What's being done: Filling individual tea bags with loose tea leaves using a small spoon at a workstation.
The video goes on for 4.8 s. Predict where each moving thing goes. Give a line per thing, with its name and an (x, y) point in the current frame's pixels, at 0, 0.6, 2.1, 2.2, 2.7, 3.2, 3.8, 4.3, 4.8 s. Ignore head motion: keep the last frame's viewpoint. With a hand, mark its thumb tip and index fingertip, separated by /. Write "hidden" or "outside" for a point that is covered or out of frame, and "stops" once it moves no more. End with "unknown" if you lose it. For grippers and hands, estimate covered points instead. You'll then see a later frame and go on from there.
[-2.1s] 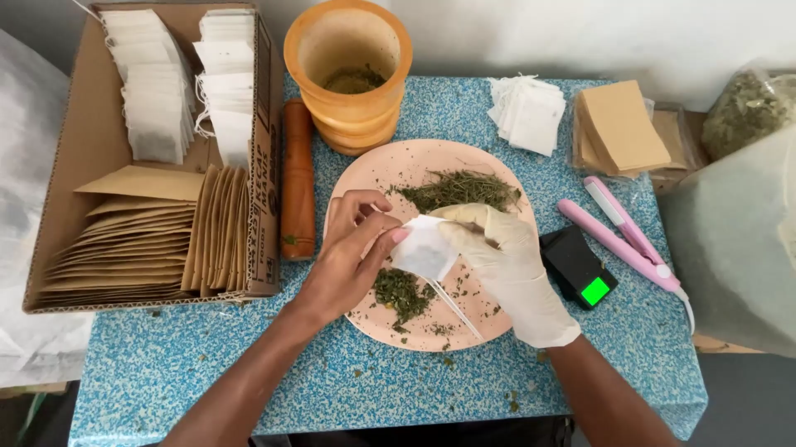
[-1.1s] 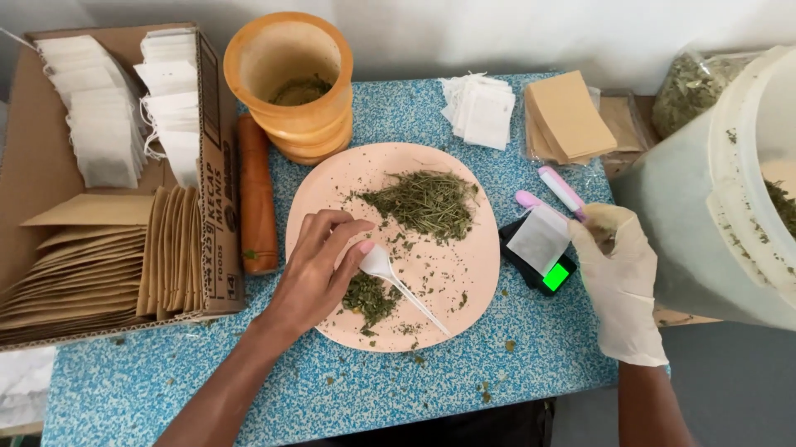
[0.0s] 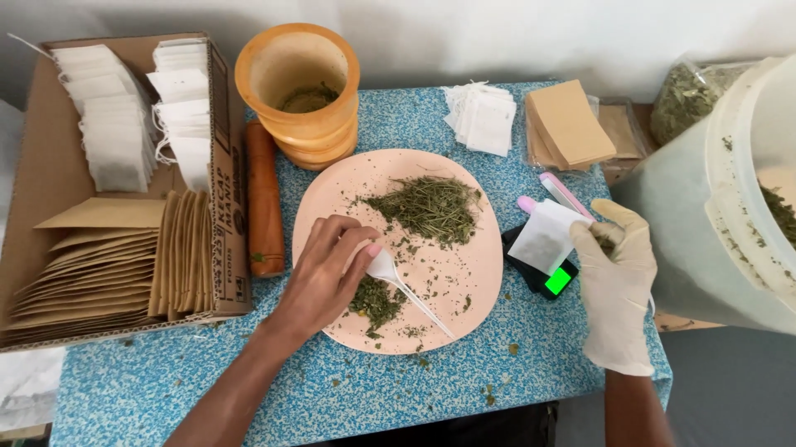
filled white tea bag: (546, 236) (396, 231) (327, 221) (279, 193) (195, 161) (209, 173) (210, 172) (201, 170) (197, 170)
left hand: (374, 251)/(379, 240) (379, 244)/(362, 193) (301, 231)/(311, 224) (250, 205)/(260, 203) (177, 169)/(170, 154) (185, 181)/(195, 174) (179, 180)/(185, 183) (174, 188)/(177, 196) (220, 158)/(185, 158)
right hand: (576, 228)/(598, 203) (418, 228)/(424, 214) (333, 216)/(332, 204) (293, 186)/(291, 182) (190, 129)/(197, 125) (192, 166)/(201, 139) (211, 150)/(214, 132) (193, 133)/(198, 151) (223, 177)/(240, 168)

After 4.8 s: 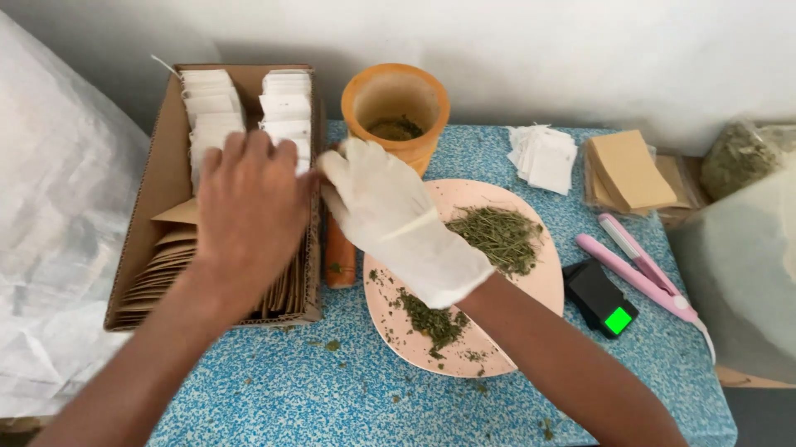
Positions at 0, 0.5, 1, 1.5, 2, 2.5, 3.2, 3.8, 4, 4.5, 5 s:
white drawstring tea bag: hidden hidden (549, 159) (556, 163) (491, 219) (466, 239) (457, 240) (439, 233) (446, 239) (453, 252) (462, 256)
left hand: (320, 173)/(288, 171) (497, 210)/(499, 201) (514, 187)/(528, 176) (513, 183)/(538, 162) (494, 231)/(481, 224) (452, 256)/(447, 266) (445, 253)/(439, 225) (449, 251)/(452, 211) (459, 267)/(458, 219) (458, 254)/(449, 252) (460, 265)/(453, 269)
right hand: (322, 190)/(339, 183) (512, 197)/(517, 189) (542, 186)/(543, 180) (570, 164)/(570, 160) (514, 214)/(508, 208) (467, 255)/(482, 218) (480, 254)/(470, 253) (466, 266)/(465, 253) (473, 257)/(475, 245) (479, 258)/(476, 251) (474, 263)/(464, 262)

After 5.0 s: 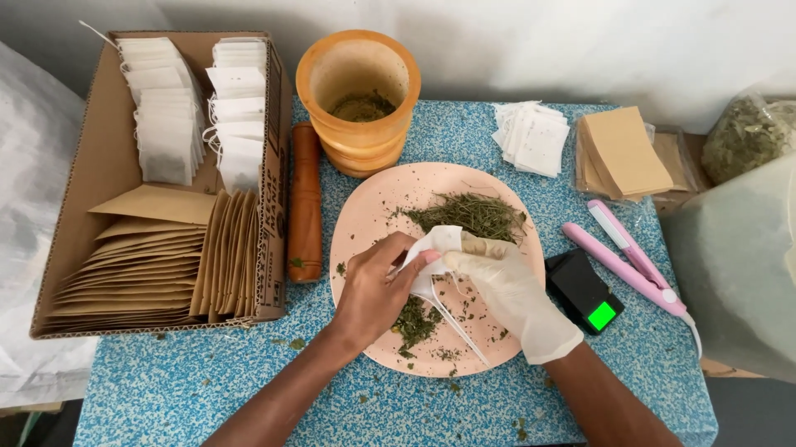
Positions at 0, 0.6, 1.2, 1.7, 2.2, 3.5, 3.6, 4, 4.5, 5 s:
white drawstring tea bag: (433, 248) (422, 241) (412, 246) (429, 241) (423, 239) (420, 237) (418, 238) (417, 238) (442, 240) (422, 253)
left hand: (430, 258)/(423, 262) (416, 246)/(409, 252) (418, 236)/(416, 254) (447, 281)/(426, 221) (432, 250)/(425, 274) (431, 244)/(421, 263) (434, 246)/(423, 268) (430, 241)/(420, 260) (409, 256)/(429, 244) (378, 220)/(395, 194)
right hand: (447, 255)/(436, 254) (458, 239)/(452, 239) (424, 288)/(429, 237) (461, 247)/(465, 252) (432, 260)/(435, 241) (453, 250)/(454, 250) (459, 248)/(458, 247) (457, 248)/(446, 250) (505, 208)/(478, 247) (455, 249)/(449, 238)

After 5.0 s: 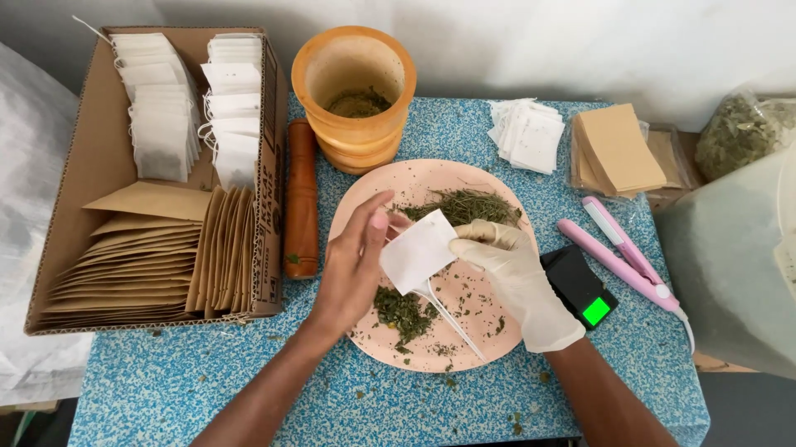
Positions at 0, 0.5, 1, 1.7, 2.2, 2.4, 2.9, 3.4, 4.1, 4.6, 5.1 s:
white drawstring tea bag: (419, 251) (417, 266) (420, 268) (410, 278) (422, 267) (425, 266) (439, 237) (440, 270) (431, 234) (433, 245) (419, 264)
left hand: (376, 218)/(392, 192) (426, 258)/(429, 257) (423, 260)/(427, 258) (420, 260)/(427, 258) (415, 253)/(428, 248) (420, 262)/(430, 255) (425, 253)/(438, 232) (428, 262)/(442, 249) (402, 246)/(409, 242) (428, 259)/(426, 261) (436, 273)/(428, 239)
right hand: (452, 247)/(446, 236) (438, 264)/(437, 256) (440, 265)/(442, 256) (434, 268)/(434, 252) (438, 264)/(439, 255) (446, 257)/(445, 249) (439, 249)/(442, 229) (438, 260)/(440, 237) (438, 262)/(446, 249) (442, 251)/(441, 253) (439, 262)/(437, 251)

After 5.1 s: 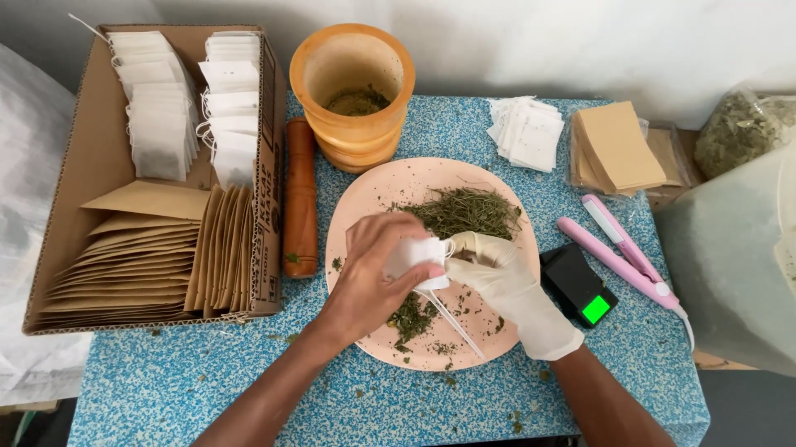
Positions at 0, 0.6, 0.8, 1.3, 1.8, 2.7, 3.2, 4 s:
white drawstring tea bag: (419, 262) (415, 288) (417, 317) (422, 329) (421, 257) (426, 250) (423, 254) (427, 260)
left hand: (436, 270)/(429, 236) (445, 303)/(445, 253) (432, 281)/(442, 272) (385, 225)/(399, 235) (431, 265)/(440, 258) (421, 254)/(426, 248) (435, 268)/(431, 241) (424, 282)/(435, 236)
right hand: (439, 260)/(438, 249) (435, 281)/(427, 276) (440, 289)/(432, 282) (438, 304)/(426, 295) (445, 262)/(444, 255) (444, 254)/(443, 243) (440, 272)/(431, 259) (438, 272)/(424, 258)

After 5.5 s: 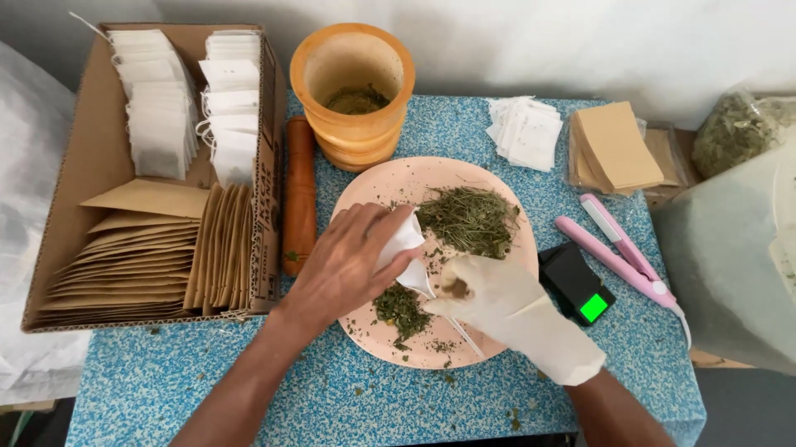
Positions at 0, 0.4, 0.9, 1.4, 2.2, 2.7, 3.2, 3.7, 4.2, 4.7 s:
white drawstring tea bag: (400, 241) (393, 240) (387, 233) (391, 233) (400, 252) (410, 279) (399, 257) (408, 254) (411, 249) (388, 224)
white plastic spoon: (437, 304) (441, 287) (463, 247) (491, 233) (476, 279) (454, 271) (490, 245) (488, 226) (455, 239) (496, 206)
left hand: (414, 255)/(416, 209) (407, 255)/(405, 212) (402, 243)/(390, 190) (406, 248)/(397, 206) (413, 275)/(413, 227) (420, 307)/(436, 264) (407, 281)/(418, 230) (419, 277)/(426, 225) (420, 269)/(419, 212) (404, 239)/(392, 185)
right hand: (441, 293)/(449, 292) (439, 289)/(448, 287) (481, 243)/(449, 237) (480, 233)/(477, 223) (462, 259)/(462, 275) (440, 264)/(440, 274) (494, 224)/(483, 231) (487, 215)/(475, 217) (437, 226)/(431, 237) (502, 196)/(493, 197)

